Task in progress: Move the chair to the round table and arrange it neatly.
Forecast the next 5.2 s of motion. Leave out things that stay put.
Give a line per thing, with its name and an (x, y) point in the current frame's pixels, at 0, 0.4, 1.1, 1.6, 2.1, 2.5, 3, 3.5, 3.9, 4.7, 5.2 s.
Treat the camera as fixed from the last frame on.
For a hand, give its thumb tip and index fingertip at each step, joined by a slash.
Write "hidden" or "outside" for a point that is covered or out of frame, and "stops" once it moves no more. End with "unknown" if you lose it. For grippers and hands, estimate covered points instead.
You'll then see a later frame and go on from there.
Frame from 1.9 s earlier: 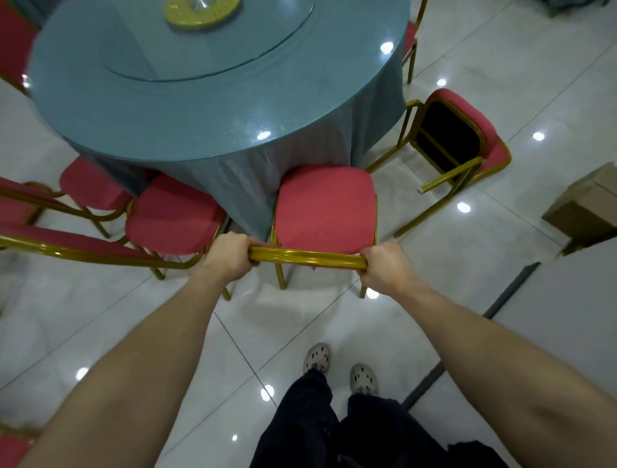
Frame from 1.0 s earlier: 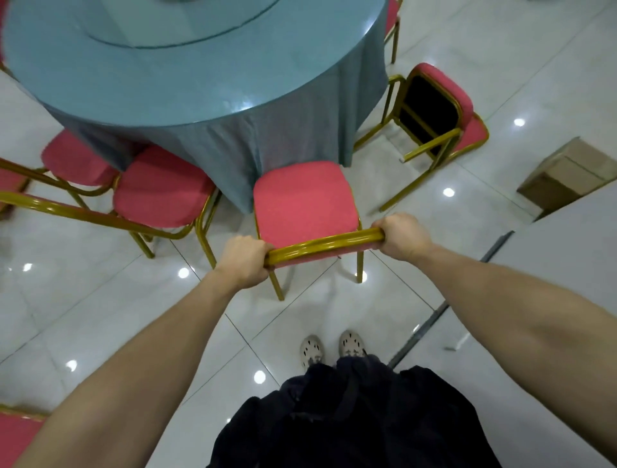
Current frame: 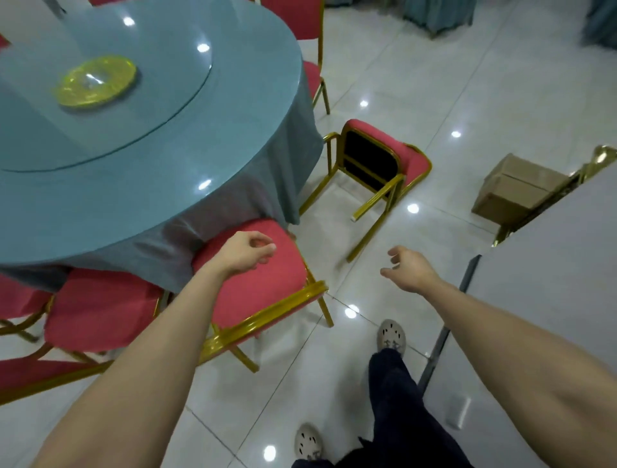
red padded chair with gold frame: (376, 172) (376, 172) (376, 172) (376, 172) (376, 172) (376, 172) (373, 187) (380, 172) (390, 128) (376, 106) (361, 109)
left hand: (276, 248)/(274, 246) (377, 168)/(373, 171) (433, 71)/(430, 77) (395, 57)/(393, 61) (432, 83)/(430, 86) (440, 115)/(439, 122) (412, 159)/(417, 181) (425, 137)/(425, 160) (453, 86)/(453, 113) (455, 64)/(452, 66) (427, 55)/(426, 56)
right hand: (381, 271)/(392, 253) (451, 182)/(458, 175) (480, 71)/(482, 72) (422, 43)/(415, 46) (425, 64)/(414, 70) (421, 96)/(407, 101) (392, 150)/(373, 147) (401, 129)/(383, 131) (420, 76)/(402, 79) (428, 28)/(416, 30) (413, 28)/(414, 25)

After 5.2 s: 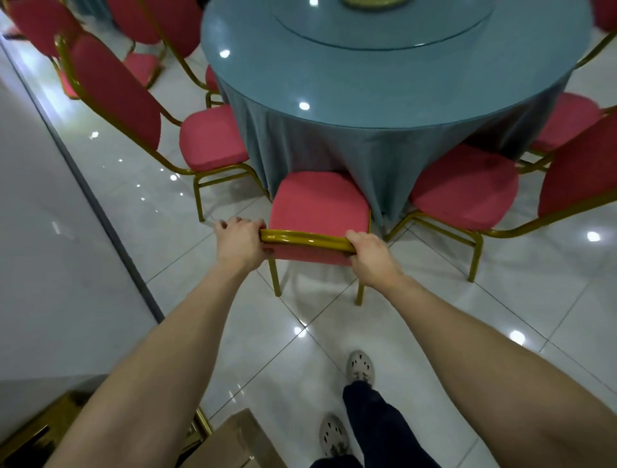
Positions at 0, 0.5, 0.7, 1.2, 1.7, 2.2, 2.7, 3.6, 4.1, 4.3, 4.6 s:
red padded chair with gold frame: (487, 193) (487, 193) (487, 193) (487, 193) (487, 193) (487, 193) (478, 186) (487, 206) (479, 207) (477, 206) (486, 211)
left hand: (276, 247)/(264, 236) (275, 227)/(274, 226) (271, 227)/(267, 227) (332, 206)/(325, 201) (535, 210)/(526, 207) outside outside outside (594, 218)/(602, 223) (589, 219)/(596, 221) outside
right hand: (357, 258)/(351, 252) (359, 240)/(352, 240) (357, 240)/(348, 237) (398, 257)/(416, 240) outside outside outside outside outside outside outside

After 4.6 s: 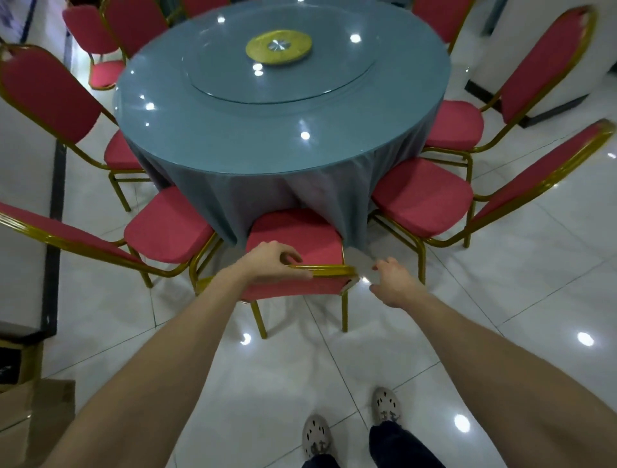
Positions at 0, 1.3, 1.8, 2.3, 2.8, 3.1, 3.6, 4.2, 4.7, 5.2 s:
red padded chair with gold frame: (443, 203) (447, 193) (445, 197) (430, 199) (427, 204) stops
red padded chair with gold frame: (479, 116) (479, 116) (479, 116) (479, 116) (479, 116) (479, 116) (468, 109) (463, 113) (458, 117) (451, 123)
left hand: (314, 276)/(302, 265) (564, 183)/(537, 177) (547, 190)/(556, 187) (528, 190)/(540, 184) (581, 114)/(550, 118) (588, 79)/(567, 83) (583, 49)/(559, 53) (575, 52)/(562, 53) (570, 41)/(570, 40) (572, 45)/(567, 42)
right hand: (372, 284)/(375, 266) (582, 147)/(571, 141) (583, 147)/(582, 150) (559, 142)/(564, 144) (589, 102)/(575, 97) (612, 57)/(597, 51) (579, 28)/(567, 13) (573, 19)/(545, 13) outside/(569, 3) (573, 4)/(559, 5)

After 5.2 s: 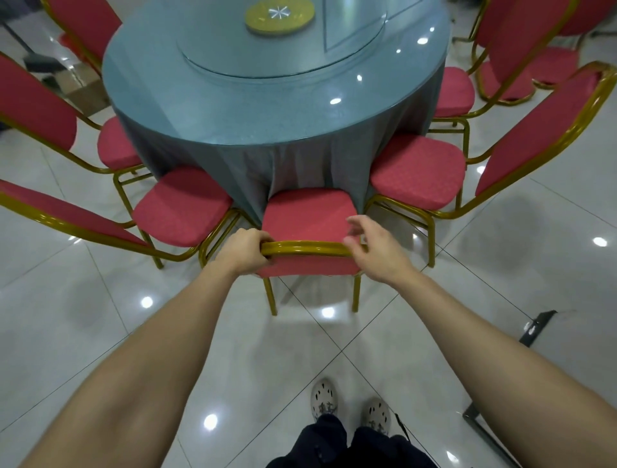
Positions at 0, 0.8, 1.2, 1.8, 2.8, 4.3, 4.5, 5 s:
red padded chair with gold frame: (308, 234) (303, 237) (379, 161) stops
red padded chair with gold frame: (479, 69) (479, 69) (479, 69) (479, 69) (479, 69) (479, 69) (473, 57) (462, 64)
left hand: (271, 264)/(274, 255) (258, 270)/(251, 261) (337, 211)/(327, 197) (476, 137)/(469, 133) (577, 26)/(570, 26) outside outside outside
right hand: (344, 239)/(347, 223) (307, 246)/(323, 228) (400, 193)/(423, 207) (598, 111)/(596, 113) outside outside outside outside

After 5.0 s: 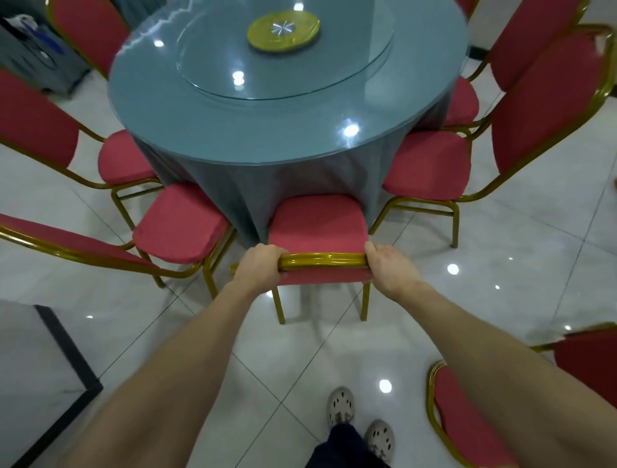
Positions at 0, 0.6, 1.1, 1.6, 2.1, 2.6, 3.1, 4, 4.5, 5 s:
red padded chair with gold frame: (461, 154) (461, 154) (461, 154) (461, 154) (461, 154) (461, 154) (473, 139) (458, 158) stops
left hand: (286, 273)/(288, 268) (298, 263)/(297, 260) (381, 188)/(379, 186) (524, 114)/(526, 113) (586, 52)/(582, 55) (550, 43)/(543, 60) (580, 95)/(576, 93) (605, 106)/(561, 109) (595, 12)/(577, 21) outside
right hand: (381, 265)/(372, 259) (346, 257)/(366, 245) (478, 209)/(475, 233) outside outside (594, 20)/(564, 34) (596, 46)/(575, 46) (605, 60)/(591, 68) outside outside

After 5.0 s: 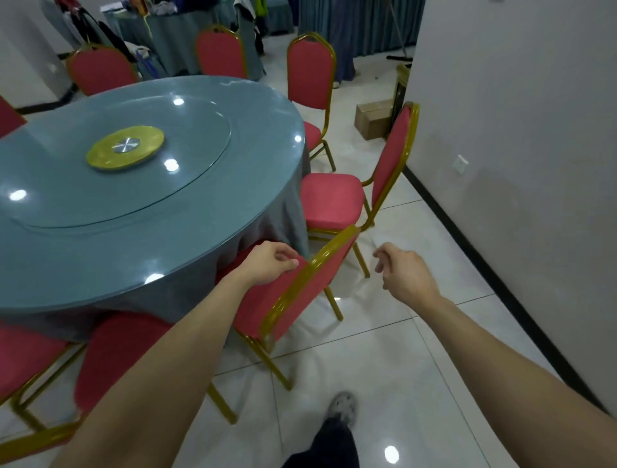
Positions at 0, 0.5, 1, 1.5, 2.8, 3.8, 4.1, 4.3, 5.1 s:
red padded chair with gold frame: (352, 193) (352, 193) (352, 193) (352, 177) (332, 184) stops
red padded chair with gold frame: (280, 294) (280, 294) (280, 294) (280, 294) (280, 294) (317, 272) (335, 261) (332, 254) (287, 302)
left hand: (299, 263)/(299, 259) (373, 169)/(371, 169) (383, 139)/(382, 136) (405, 154)/(402, 147) (388, 190)/(359, 193) (333, 302)/(332, 304) (347, 296)/(352, 294) (335, 282)/(336, 278) outside/(48, 465)
right hand: (385, 258)/(378, 260) (424, 150)/(421, 155) (415, 122)/(404, 106) (411, 115)/(401, 120) (388, 143)/(381, 148) (378, 237)/(380, 237) (392, 231)/(395, 230) (381, 225)/(377, 222) (170, 402)/(162, 380)

